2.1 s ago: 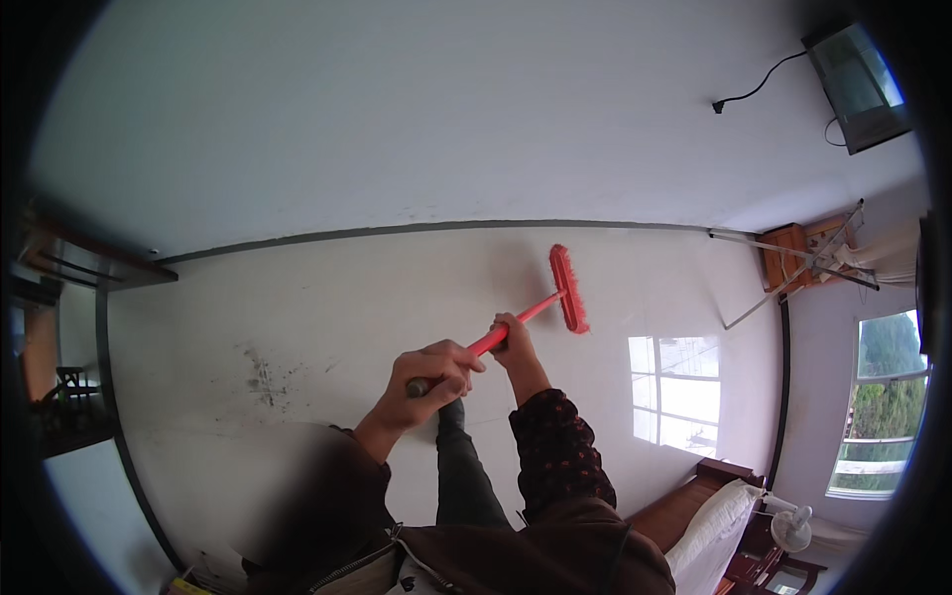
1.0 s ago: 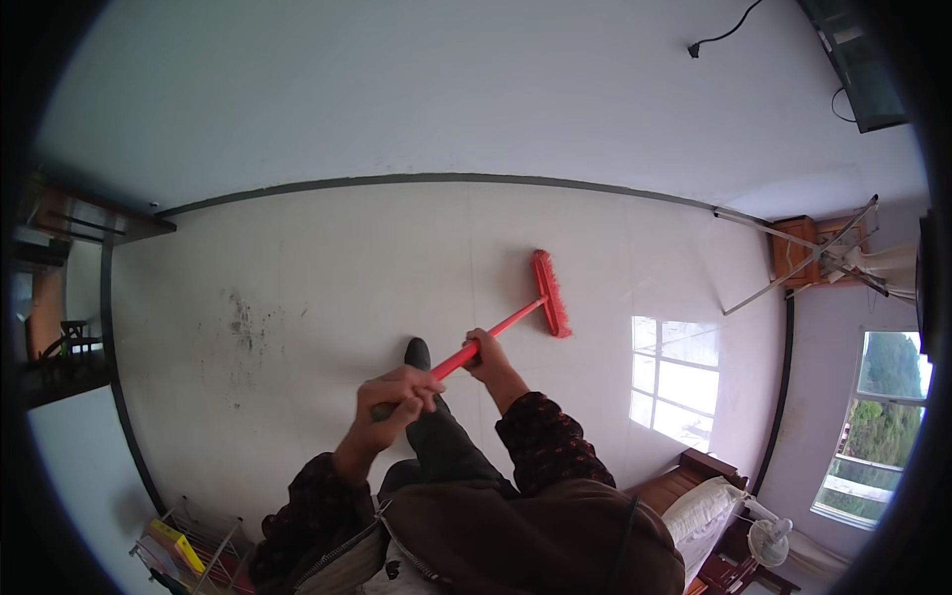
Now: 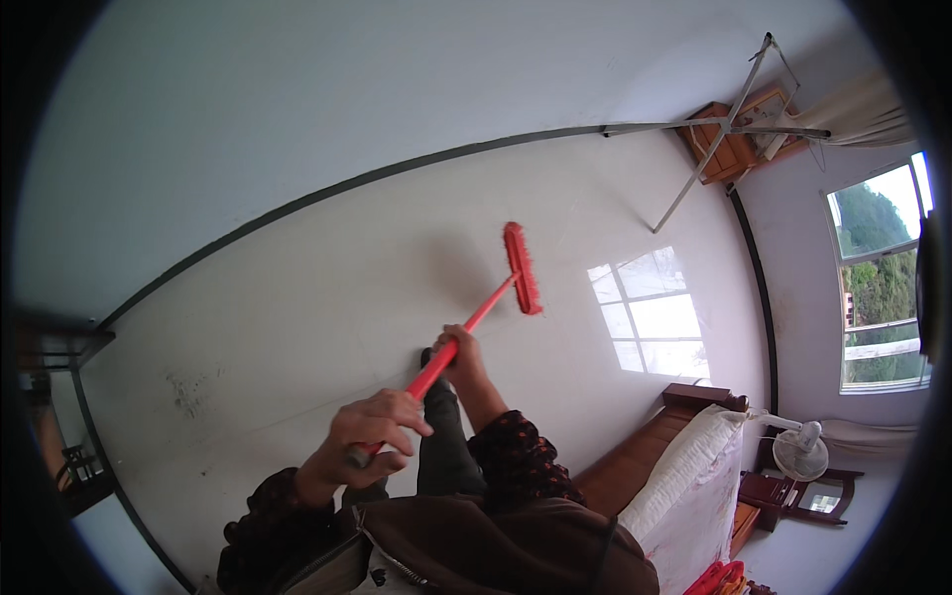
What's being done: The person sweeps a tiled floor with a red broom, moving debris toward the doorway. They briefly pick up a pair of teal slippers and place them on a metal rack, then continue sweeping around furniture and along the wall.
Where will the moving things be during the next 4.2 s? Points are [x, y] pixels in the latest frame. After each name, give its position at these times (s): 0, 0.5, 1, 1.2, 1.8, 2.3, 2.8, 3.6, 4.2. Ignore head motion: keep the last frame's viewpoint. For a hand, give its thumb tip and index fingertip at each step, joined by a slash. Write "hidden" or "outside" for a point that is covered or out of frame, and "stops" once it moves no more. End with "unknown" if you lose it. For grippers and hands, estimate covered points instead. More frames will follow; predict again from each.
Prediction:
red broom: [488, 305] [561, 244] [331, 268] [270, 307] [171, 464] [105, 420] [75, 429] [85, 493] [127, 542]
left hand: [413, 463]/[406, 452] [526, 266]/[514, 280] [265, 417]/[277, 436] [174, 516]/[203, 506] [155, 555]/[167, 563] [100, 510]/[112, 518] unknown
right hand: [442, 327]/[447, 334] [524, 268]/[528, 274] [282, 339]/[291, 345] [235, 375]/[244, 384] [208, 467]/[215, 467] [142, 421]/[147, 420] [109, 455]/[111, 455] [110, 496]/[113, 497] [151, 527]/[154, 530]

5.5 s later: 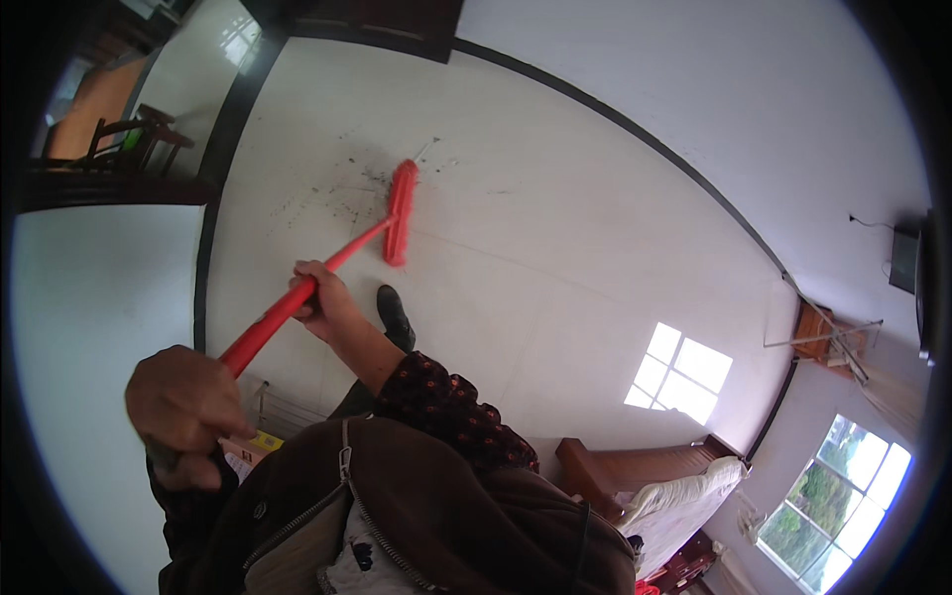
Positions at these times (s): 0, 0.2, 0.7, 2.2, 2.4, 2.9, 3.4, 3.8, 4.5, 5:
red broom: [354, 247] [467, 240] [521, 213] [476, 14] outside [549, 45] [548, 102] [537, 92] [434, 21] outside
dark wooden door: [379, 24] [379, 24] [379, 24] [379, 24] [379, 24] hidden hidden hidden [150, 36] [154, 83]
left hand: [222, 478]/[194, 437] [254, 464]/[240, 421] [440, 263]/[417, 283] outside/[353, 12] outside unknown
right hand: [304, 263]/[308, 271] [394, 240]/[397, 251] [447, 226]/[452, 236] [407, 62]/[414, 72] [383, 51]/[393, 59] [601, 87]/[603, 97] [607, 167]/[608, 163] [593, 139]/[596, 142] [513, 25]/[515, 23] outside

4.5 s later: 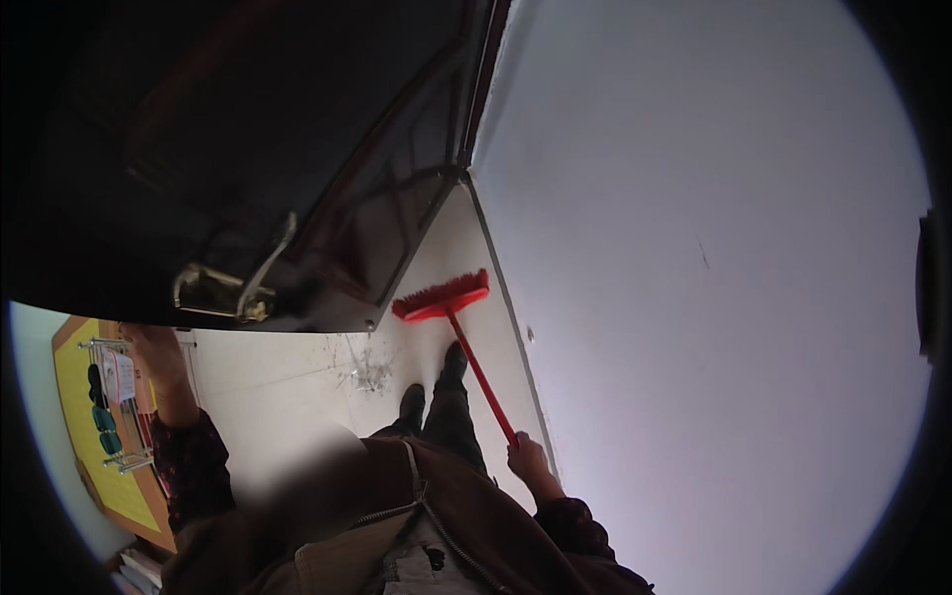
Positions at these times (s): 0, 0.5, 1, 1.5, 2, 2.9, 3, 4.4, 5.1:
red broom: [478, 372] [479, 259] [482, 256] [470, 255] [472, 288] [467, 249] [470, 246] [474, 286] [469, 319]
dark wooden door: [268, 156] [278, 161] [283, 163] [288, 166] [279, 184] [290, 146] [294, 146] hidden [298, 141]
left hand: [123, 304]/[129, 275] [81, 252]/[90, 240] unknown
right hand: [508, 444]/[516, 439] [520, 318]/[525, 311] [520, 311]/[524, 314] [527, 351]/[534, 349] [522, 353]/[530, 356] [502, 300]/[510, 303] [502, 293]/[510, 294] [499, 347]/[502, 359] [467, 343]/[466, 353]

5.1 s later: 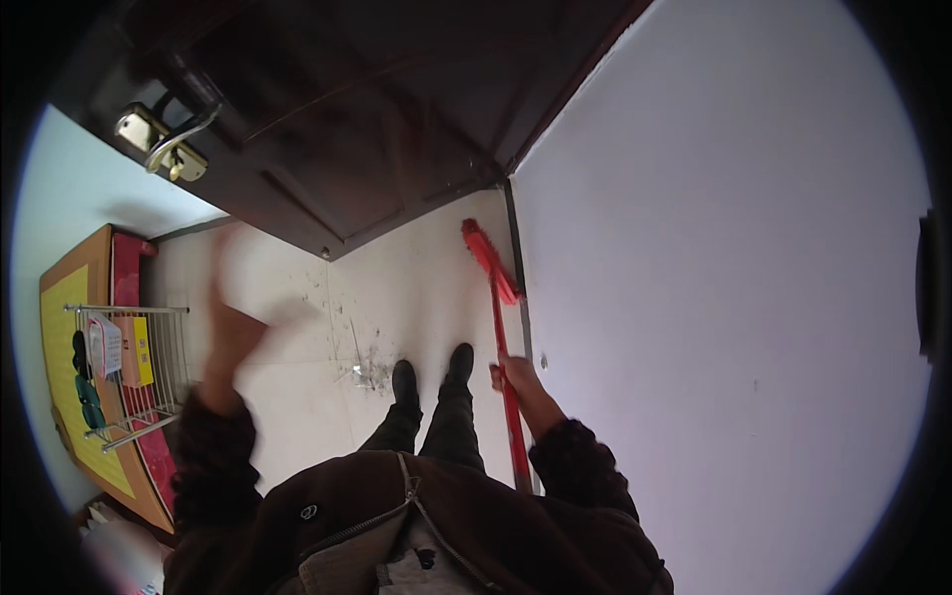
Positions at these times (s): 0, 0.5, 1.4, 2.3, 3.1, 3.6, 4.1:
red broom: [500, 330] [415, 249] [451, 191] [454, 182] [492, 136] [483, 252] [401, 319]
left hand: [299, 303]/[249, 231] [309, 319]/[321, 332] [344, 133]/[351, 164] [298, 79]/[298, 141] [260, 59]/[270, 132] [333, 186]/[339, 237] [337, 415]/[326, 434]
right hand: [496, 356]/[494, 367] [379, 265]/[380, 268] [405, 204]/[404, 210] [393, 211]/[392, 220] [423, 161]/[421, 167] [426, 248]/[423, 256] [353, 322]/[359, 330]

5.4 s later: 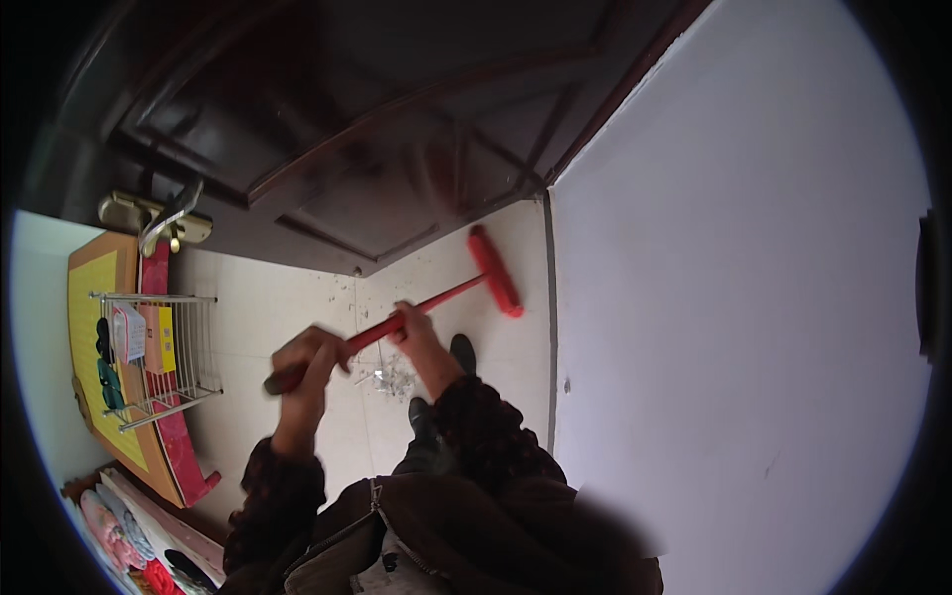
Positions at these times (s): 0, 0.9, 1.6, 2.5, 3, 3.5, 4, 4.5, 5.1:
red broom: [442, 297] [494, 215] [408, 310] [318, 373] [251, 515] [267, 555] [282, 547] [279, 562] [267, 563]
dark wooden door: [357, 126] [357, 126] [357, 126] [357, 126] [437, 7] [439, 21] [510, 176] [556, 206] [618, 237]
left hand: [326, 344]/[340, 363] [336, 186]/[355, 221] [211, 382]/[232, 410] [149, 499]/[186, 497] outside outside [215, 594]/outside outside [207, 593]/[230, 589]
right hand: [394, 301]/[397, 312] [436, 225]/[440, 238] [338, 329]/[340, 345] [269, 394]/[282, 418] [208, 198]/[200, 168] [263, 279]/[261, 271] [416, 423]/[422, 414] [496, 407]/[485, 391] [619, 388]/[635, 348]

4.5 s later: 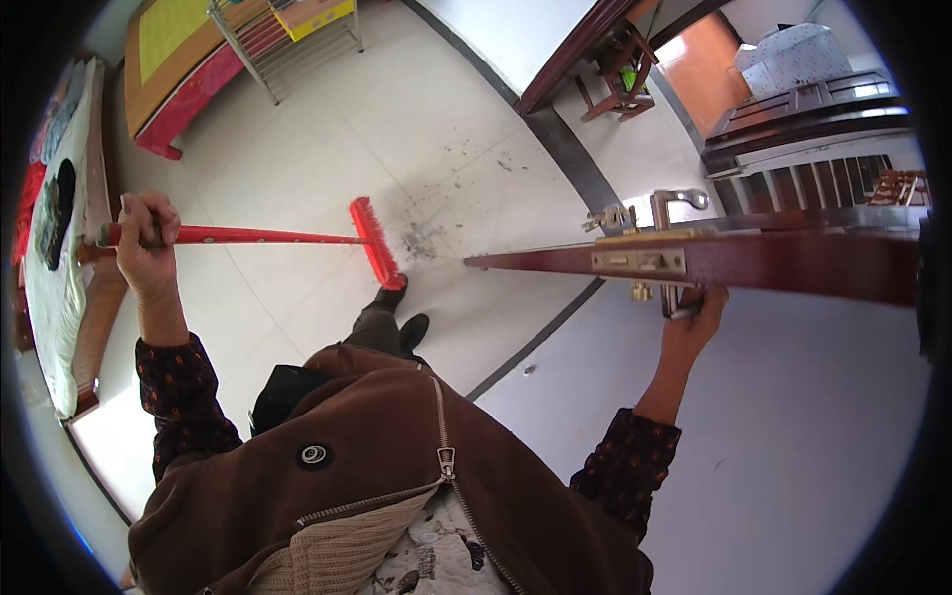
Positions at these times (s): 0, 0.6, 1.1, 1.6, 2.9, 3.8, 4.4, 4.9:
red broom: [286, 237] [348, 210] [354, 198] [340, 186] [526, 207] [479, 220] [448, 216] [423, 234]
dark wooden door: [707, 257] [705, 302] [710, 297] [709, 151] [686, 121] stops
left hand: [125, 202]/[142, 236] [200, 142]/[213, 186] [240, 108]/[245, 157] [188, 122]/[205, 165] [474, 154]/[465, 187] [379, 189]/[362, 238] [355, 200]/[331, 221] [336, 173]/[318, 170]
right hand: [702, 283]/[700, 273] [691, 351]/[703, 342] [695, 335]/[704, 327] [678, 132]/[691, 126] [506, 220]/[496, 223] [405, 226]/[400, 239] [384, 219]/[382, 226] [395, 237]/[392, 243]

